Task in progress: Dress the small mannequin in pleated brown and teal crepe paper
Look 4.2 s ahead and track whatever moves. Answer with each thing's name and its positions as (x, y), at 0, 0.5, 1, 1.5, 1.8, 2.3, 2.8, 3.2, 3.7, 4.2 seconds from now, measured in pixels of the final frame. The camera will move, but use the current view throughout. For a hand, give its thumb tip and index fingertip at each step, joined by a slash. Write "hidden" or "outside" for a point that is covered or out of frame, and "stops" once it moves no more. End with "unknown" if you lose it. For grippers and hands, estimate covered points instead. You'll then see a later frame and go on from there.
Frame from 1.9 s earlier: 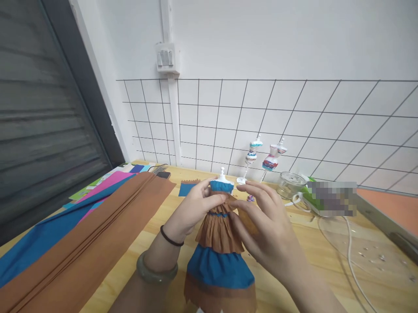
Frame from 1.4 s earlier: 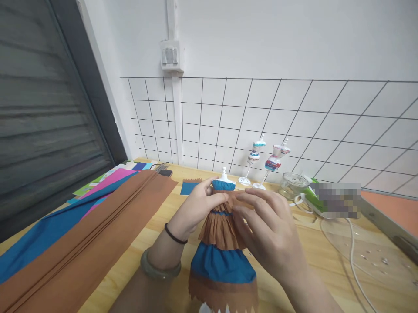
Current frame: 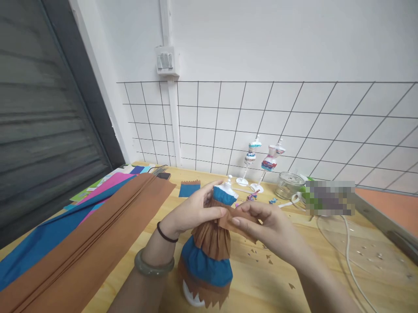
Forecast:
small mannequin in brown and teal dress: (212, 240) (212, 237) (213, 237) (218, 235) (218, 234) (218, 233) (219, 234) stops
left hand: (227, 211)/(229, 180) (228, 210)/(227, 176) (228, 216)/(225, 176) (230, 212)/(225, 174) (228, 207)/(221, 171) (228, 209)/(222, 171) (229, 211)/(224, 172) stops
right hand: (232, 217)/(236, 226) (234, 217)/(229, 224) (232, 215)/(230, 225) (231, 210)/(232, 220) (232, 209)/(233, 216) (232, 211)/(230, 213) (232, 209)/(234, 216) (234, 210)/(234, 216) (232, 209)/(235, 215) (231, 209)/(240, 211)

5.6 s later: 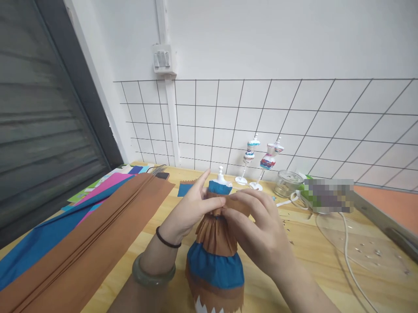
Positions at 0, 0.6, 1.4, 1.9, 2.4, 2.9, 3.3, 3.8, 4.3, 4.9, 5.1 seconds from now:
brown crepe paper strip: (233, 206) (226, 213) (235, 228) (229, 224) (231, 224) (230, 221) (228, 217) (230, 218) (231, 215) (226, 208) (224, 204)
left hand: (227, 197)/(209, 171) (227, 205)/(211, 170) (228, 220)/(219, 169) (226, 213)/(217, 166) (224, 216)/(217, 167) (224, 218)/(218, 167) (224, 217)/(219, 168) (226, 211)/(218, 169) (219, 196)/(207, 163) (223, 196)/(208, 166) (220, 193)/(202, 165)
right hand: (235, 214)/(224, 213) (243, 204)/(241, 196) (235, 217)/(247, 220) (231, 222)/(233, 228) (234, 219)/(228, 224) (229, 216)/(227, 224) (230, 211)/(233, 221) (229, 211)/(234, 222) (226, 220)/(224, 205) (229, 220)/(222, 219) (230, 218)/(223, 216)

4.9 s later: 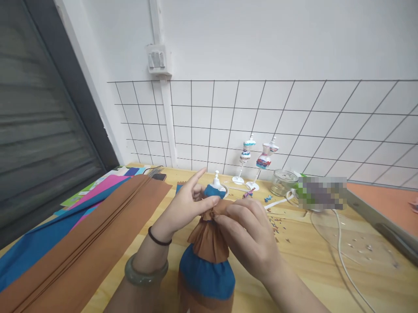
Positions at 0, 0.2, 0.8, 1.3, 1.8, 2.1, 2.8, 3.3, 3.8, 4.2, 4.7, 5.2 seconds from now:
small mannequin in brown and teal dress: (210, 243) (208, 241) (208, 245) (210, 238) (212, 237) (210, 235) (205, 233) (206, 229) stops
brown crepe paper strip: (221, 209) (219, 205) (218, 207) (221, 206) (224, 220) (222, 217) (223, 214) (223, 213) (219, 216) (223, 215) (221, 215) (222, 220)
left hand: (218, 197)/(204, 167) (216, 193)/(197, 166) (218, 195)/(198, 169) (216, 194)/(196, 163) (218, 209)/(209, 167) (217, 206)/(209, 167) (214, 207)/(208, 167) (217, 209)/(221, 179) (217, 207)/(221, 179) (215, 213)/(222, 179) (215, 209)/(221, 179) (216, 207)/(222, 179)
right hand: (225, 220)/(217, 220) (225, 219)/(218, 217) (228, 217)/(219, 217) (229, 222)/(220, 222) (227, 212)/(233, 219) (225, 212)/(227, 220) (220, 213)/(222, 220) (222, 209)/(224, 216) (220, 217)/(217, 219) (222, 214)/(218, 217) stops

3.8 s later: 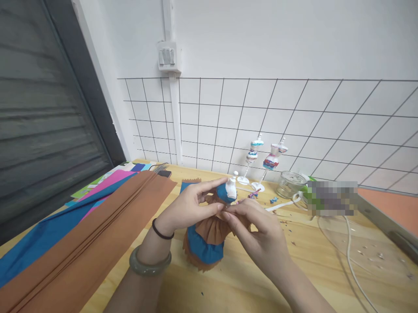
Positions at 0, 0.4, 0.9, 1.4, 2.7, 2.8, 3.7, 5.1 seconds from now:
brown crepe paper strip: (227, 214) (231, 213) (229, 214) (230, 218) (232, 220) (232, 220) (233, 217) (235, 221)
right hand: (229, 215)/(225, 217) (230, 212)/(226, 216) (230, 212)/(225, 215) (231, 211)/(228, 215) (231, 206)/(237, 211) (231, 207)/(236, 212) (233, 207)/(236, 216) (233, 210)/(237, 215)

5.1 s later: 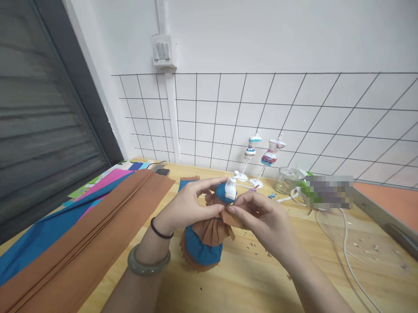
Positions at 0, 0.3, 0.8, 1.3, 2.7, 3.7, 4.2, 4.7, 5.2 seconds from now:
small mannequin in brown and teal dress: (212, 227) (213, 228) (214, 227) (218, 237) (218, 225) stops
brown crepe paper strip: (232, 217) (234, 219) (233, 215) (227, 201) (232, 209) (233, 214) (235, 213) (236, 213) (244, 212)
left hand: (224, 207)/(232, 178) (224, 210)/(234, 180) (233, 202)/(232, 176) (232, 192)/(227, 176) (228, 205)/(230, 177) (224, 208)/(232, 179) (226, 208)/(232, 178) (231, 209)/(232, 179) (227, 205)/(229, 179)
right hand: (230, 207)/(234, 212) (233, 207)/(236, 212) (235, 205)/(239, 205) (237, 211)/(224, 206) (233, 204)/(238, 210) (233, 206)/(237, 214) (234, 204)/(237, 211) (234, 203)/(238, 209) (235, 209)/(241, 214)

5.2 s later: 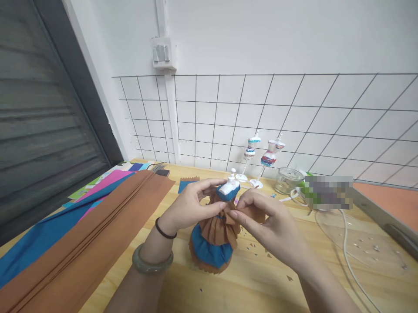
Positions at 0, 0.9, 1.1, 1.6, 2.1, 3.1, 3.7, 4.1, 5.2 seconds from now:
brown crepe paper strip: (243, 212) (232, 218) (233, 215) (232, 215) (239, 215) (234, 214) (235, 211) (233, 210) (240, 211)
right hand: (234, 210)/(240, 214) (235, 212)/(232, 217) (233, 209)/(229, 214) (233, 214)/(231, 217) (235, 214)/(229, 214) (233, 205)/(234, 211) (234, 206)/(236, 211) (233, 212)/(234, 215) (233, 207)/(232, 210)

